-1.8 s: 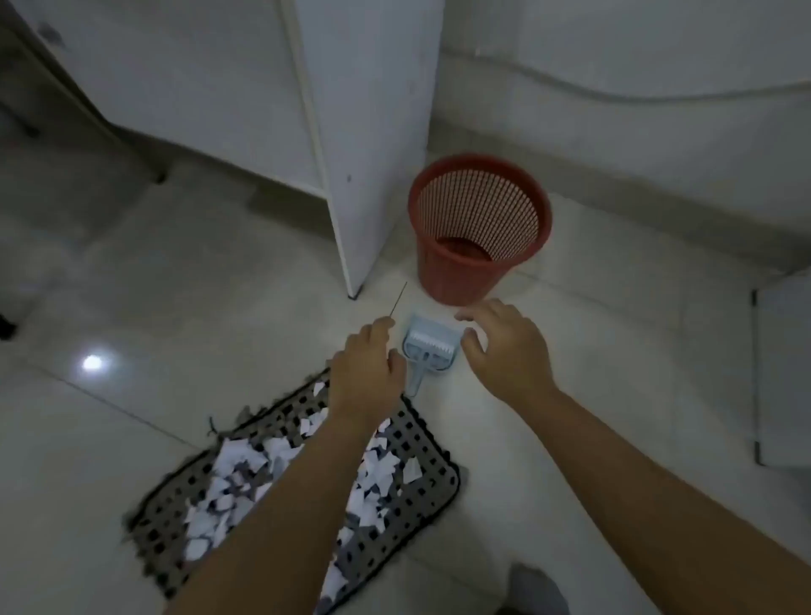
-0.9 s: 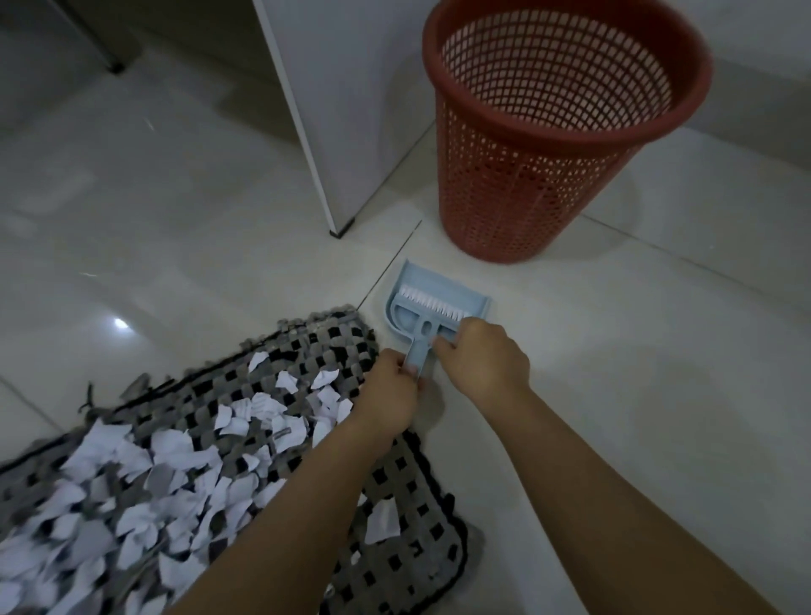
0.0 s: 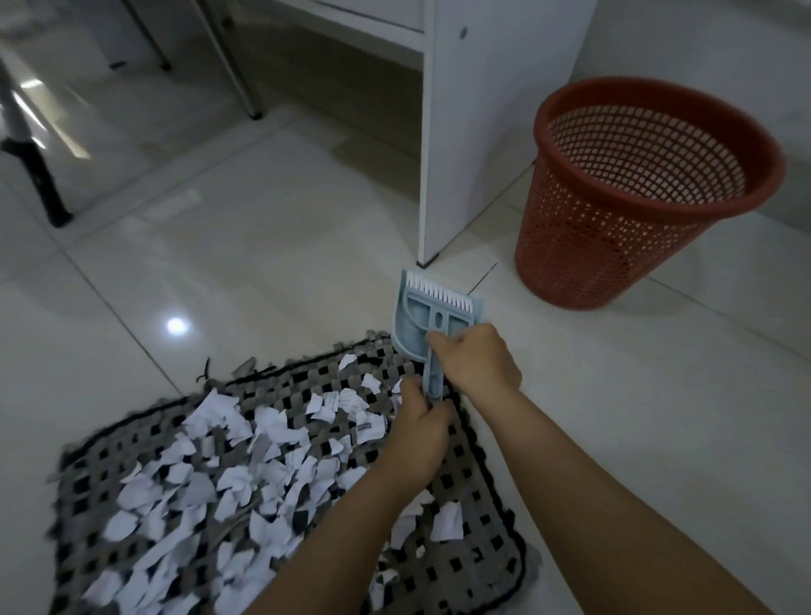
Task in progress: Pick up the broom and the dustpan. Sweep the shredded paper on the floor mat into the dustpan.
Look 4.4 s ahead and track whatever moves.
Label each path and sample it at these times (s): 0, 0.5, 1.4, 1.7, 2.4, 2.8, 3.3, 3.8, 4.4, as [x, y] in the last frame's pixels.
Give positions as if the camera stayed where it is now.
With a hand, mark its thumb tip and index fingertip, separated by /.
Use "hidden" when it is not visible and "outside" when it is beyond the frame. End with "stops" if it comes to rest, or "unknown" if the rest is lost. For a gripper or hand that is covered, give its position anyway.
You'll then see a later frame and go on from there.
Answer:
light blue dustpan: [431, 323] [218, 400] outside outside [93, 611] [111, 579] [115, 577] [107, 592] [67, 608]
small light blue hand broom: [437, 311] [348, 276] [368, 542] [326, 546] [270, 477] [327, 421] [142, 530] [172, 527] [127, 508]
white shredded paper: [253, 482] [253, 482] [253, 482] [306, 492] [288, 497] [299, 485] [281, 498] [276, 491] [242, 513]
left hand: [443, 403]/[444, 396] [179, 464]/[167, 477] outside outside [38, 594]/outside [57, 568]/[49, 607] [53, 573]/[66, 589] [62, 603]/outside outside
right hand: [432, 335]/[452, 363] [375, 330]/[372, 329] [441, 477]/[428, 519] [384, 475]/[375, 530] [328, 418]/[329, 452] [366, 366]/[355, 401] [215, 474]/[206, 516] [231, 482]/[232, 524] [193, 438]/[194, 477]

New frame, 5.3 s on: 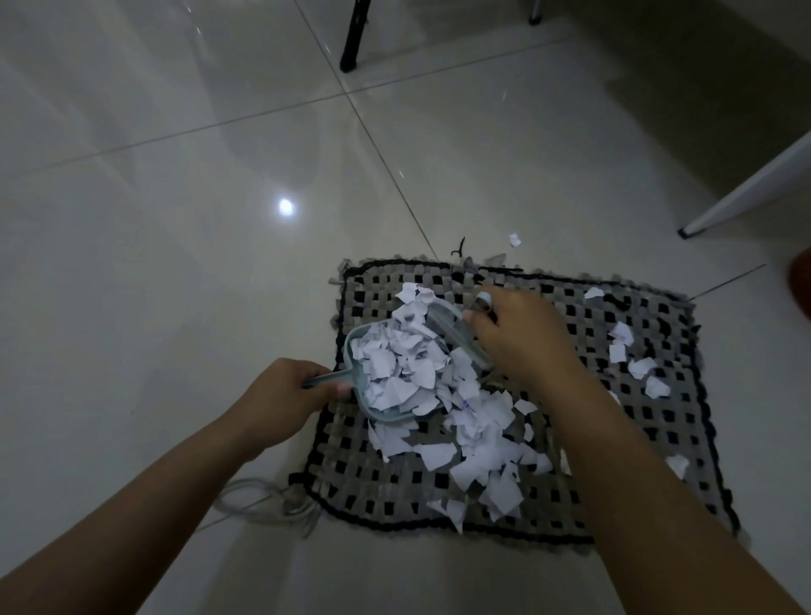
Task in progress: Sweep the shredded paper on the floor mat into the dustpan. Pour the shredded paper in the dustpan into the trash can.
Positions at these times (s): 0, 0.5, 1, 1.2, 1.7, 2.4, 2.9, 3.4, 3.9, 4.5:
light blue dustpan: [392, 373] [392, 378] [395, 401] [395, 403] [387, 404] [388, 362] [773, 151] outside outside outside
small light blue hand broom: [460, 332] [453, 348] [529, 428] [496, 393] [455, 377] [425, 332] outside outside outside outside
white shredded paper: [431, 380] [425, 391] [426, 400] [420, 396] [406, 388] [407, 337] [608, 192] outside [461, 437] [461, 437]
left hand: [349, 377]/[327, 398] [345, 380]/[333, 393] [343, 397]/[325, 410] [342, 400]/[327, 413] [333, 396]/[327, 421] [339, 342]/[342, 380] [668, 117]/[665, 171] outside outside outside
right hand: [474, 303]/[490, 328] [469, 321]/[479, 353] [540, 412]/[536, 441] [505, 385]/[495, 411] [474, 346]/[478, 378] [444, 360]/[456, 380] outside outside outside outside

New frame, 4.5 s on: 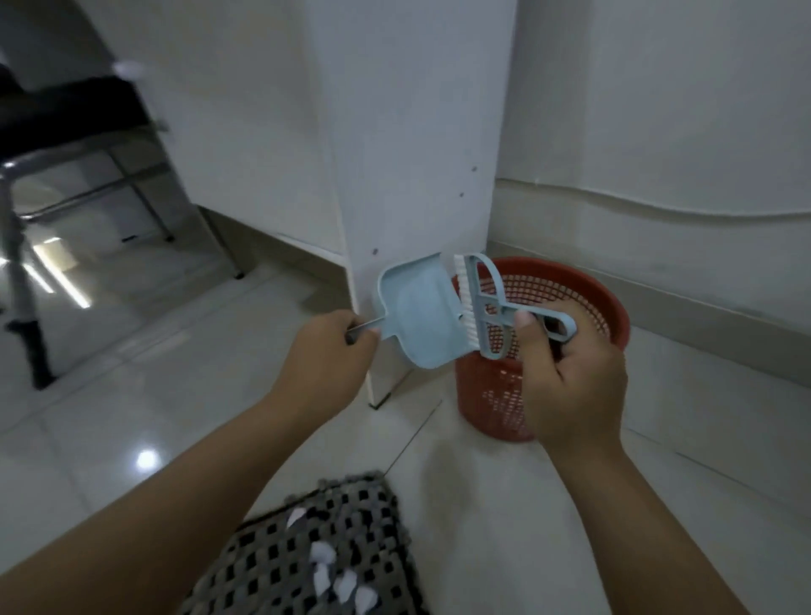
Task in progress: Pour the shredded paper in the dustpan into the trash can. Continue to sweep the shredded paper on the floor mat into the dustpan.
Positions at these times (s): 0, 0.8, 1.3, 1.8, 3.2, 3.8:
light blue dustpan: [422, 312] outside outside outside outside outside
small light blue hand broom: [489, 307] [280, 550] outside [229, 597] outside outside
white shredded paper: [332, 571] [332, 571] [332, 571] [332, 571] outside outside
left hand: [373, 318]/[363, 344] outside outside outside outside outside
right hand: [527, 310]/[514, 316] [283, 540]/[298, 537] [229, 601]/outside [227, 590]/[248, 582] outside [296, 612]/outside

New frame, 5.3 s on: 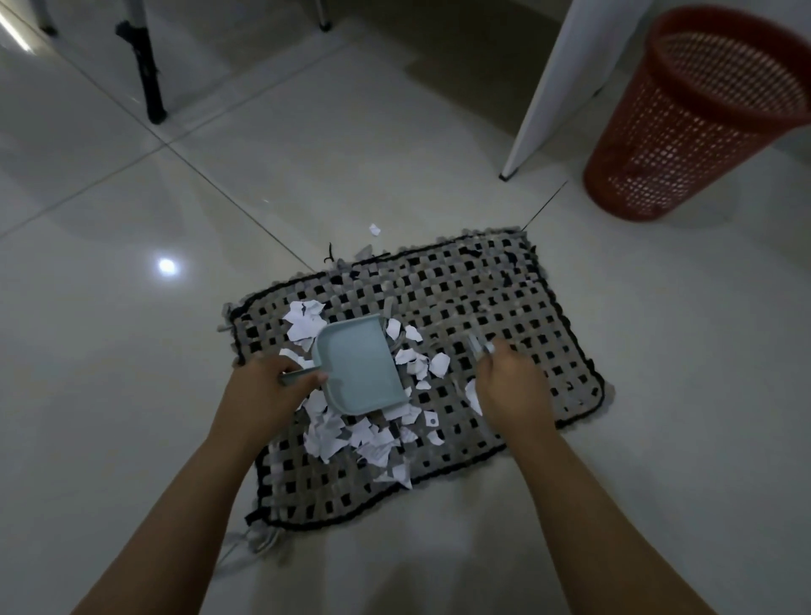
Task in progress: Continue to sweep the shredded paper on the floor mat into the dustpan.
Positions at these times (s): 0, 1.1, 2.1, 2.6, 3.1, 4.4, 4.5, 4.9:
light blue dustpan: [357, 366] [302, 367] [248, 366] [194, 366] [193, 367] [219, 358] stops
small light blue hand broom: [478, 349] [397, 409] [314, 459] [329, 400] [325, 370] [349, 335] [355, 340] [295, 320]
white shredded paper: [380, 412] [367, 414] [373, 383] [322, 378] [340, 388] [364, 395] stops
left hand: [325, 366]/[303, 387] [265, 379]/[255, 402] [211, 383]/[204, 408] [150, 391]/[153, 413] [149, 392]/[154, 411] [174, 366]/[166, 386] stops
right hand: [489, 351]/[486, 362] [419, 378]/[434, 405] [319, 419]/[333, 447] [339, 360]/[347, 388] [353, 331]/[358, 360] [386, 318]/[376, 337] [389, 321]/[377, 343] [322, 289]/[322, 298]

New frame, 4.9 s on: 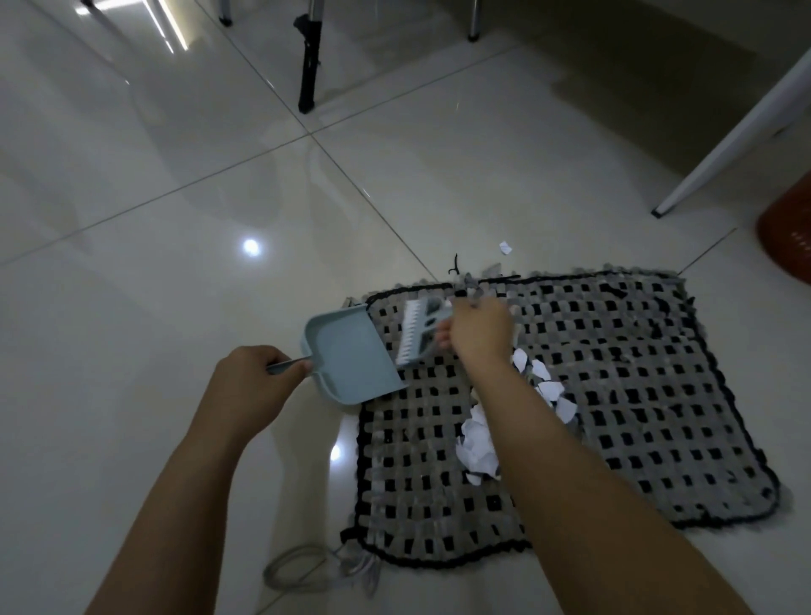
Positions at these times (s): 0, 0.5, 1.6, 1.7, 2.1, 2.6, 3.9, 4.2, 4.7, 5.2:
light blue dustpan: [351, 355] [359, 350] [442, 467] [447, 468] [443, 471] [434, 459] [439, 478] [436, 479] [431, 481] [414, 479]
small light blue hand broom: [422, 330] [462, 266] [554, 384] [544, 389] [495, 430] [491, 365] [513, 439] [506, 463] [469, 429] [516, 393]
white shredded paper: [488, 425] [506, 417] [521, 435] [518, 439] [483, 455] [474, 440] [455, 473] [447, 485] [435, 483] [430, 472]
left hand: [311, 354]/[295, 379] [322, 354]/[311, 354] [393, 475]/[388, 471] [399, 474]/[393, 468] [394, 480]/[388, 464] [386, 469]/[379, 455] [393, 491]/[388, 486] [388, 495]/[383, 493] [386, 502]/[383, 503] [366, 499]/[365, 503]
right hand: [459, 303]/[453, 312] [497, 278]/[485, 283] [572, 383]/[575, 394] [561, 393]/[563, 407] [506, 419]/[515, 441] [520, 368]/[514, 363] [519, 436]/[520, 445] [510, 433]/[512, 457] [487, 434]/[484, 434] [533, 388]/[530, 410]

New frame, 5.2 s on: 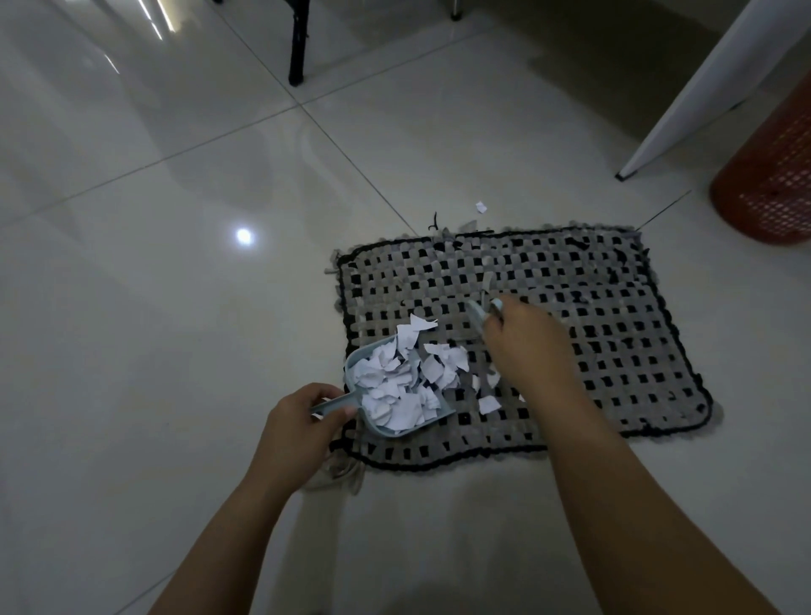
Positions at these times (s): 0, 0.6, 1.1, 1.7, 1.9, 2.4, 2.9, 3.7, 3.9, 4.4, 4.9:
light blue dustpan: [393, 388] [376, 388] [379, 388] [390, 405] [389, 405] [385, 395] [386, 395] [385, 406] [375, 401] [372, 397] [357, 394]
small light blue hand broom: [480, 314] [443, 295] [440, 332] [498, 364] [440, 352] [452, 293] [482, 352] [446, 372] [452, 324] [418, 348] [389, 329]
white shredded paper: [405, 380] [388, 382] [388, 380] [399, 398] [396, 398] [391, 385] [391, 388] [388, 405] [381, 397] [373, 396] [360, 389]
left hand: [351, 405]/[349, 404] [332, 405]/[327, 404] [330, 405]/[328, 403] [339, 413]/[338, 410] [336, 415]/[335, 413] [338, 409]/[335, 408] [331, 416]/[330, 408] [329, 427]/[327, 420] [319, 421]/[318, 416] [318, 424]/[318, 419] [307, 427]/[306, 422]
right hand: [495, 309]/[492, 328] [457, 290]/[460, 304] [465, 320]/[466, 341] [508, 353]/[506, 371] [446, 346]/[450, 368] [472, 291]/[467, 288] [509, 331]/[514, 359] [467, 342]/[466, 365] [461, 319]/[461, 332] [434, 317]/[448, 343] [402, 328]/[404, 336]

